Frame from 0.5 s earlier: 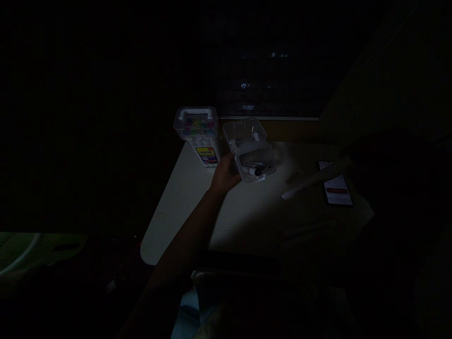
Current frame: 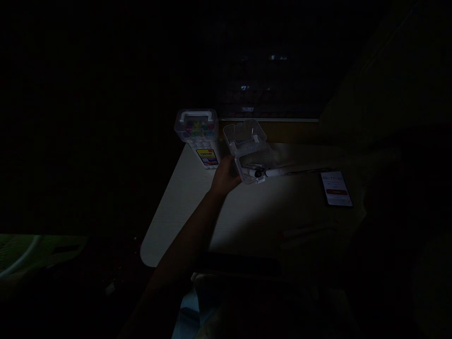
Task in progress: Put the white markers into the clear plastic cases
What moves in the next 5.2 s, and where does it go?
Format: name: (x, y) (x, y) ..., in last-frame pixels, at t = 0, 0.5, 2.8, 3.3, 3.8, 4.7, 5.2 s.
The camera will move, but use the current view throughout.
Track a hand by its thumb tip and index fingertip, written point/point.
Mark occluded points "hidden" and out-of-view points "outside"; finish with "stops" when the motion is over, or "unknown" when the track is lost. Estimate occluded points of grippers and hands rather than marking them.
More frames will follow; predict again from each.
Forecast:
white marker with orange cap: (306, 231) (306, 231) hidden hidden hidden (248, 171) (248, 174)

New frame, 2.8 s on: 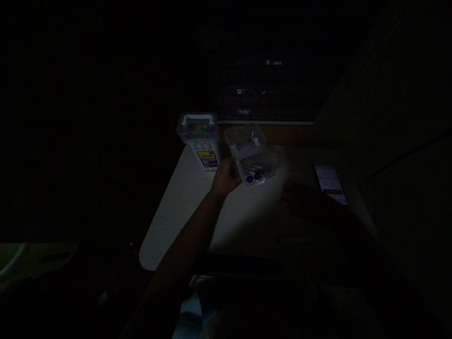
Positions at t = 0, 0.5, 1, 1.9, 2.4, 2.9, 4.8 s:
white marker with green cap: (302, 241) (302, 241) (302, 241) (302, 241) (302, 241) hidden (265, 168)

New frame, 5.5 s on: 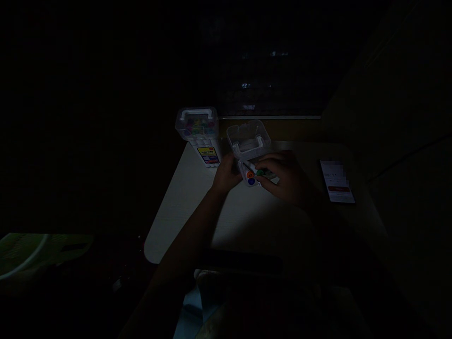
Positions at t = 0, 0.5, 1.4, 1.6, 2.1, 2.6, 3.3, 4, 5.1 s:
clear plastic case with hinged lid: (254, 165) (255, 166) (255, 165) (255, 166) (256, 166) (254, 166) (256, 166) (255, 159) (262, 159)
left hand: (249, 172)/(242, 153) (249, 172)/(242, 154) (250, 172)/(243, 154) (250, 172)/(244, 155) (249, 172)/(244, 154) (249, 174)/(244, 158) (251, 180)/(248, 156) (250, 178)/(247, 161) (255, 185)/(251, 168)
right hand: (258, 176)/(255, 173) (274, 161)/(268, 157) (268, 163)/(263, 147) (268, 164)/(263, 147) (276, 158)/(271, 140) (272, 161)/(266, 138) (278, 153)/(275, 128) (270, 164)/(259, 146) (261, 164)/(260, 159)

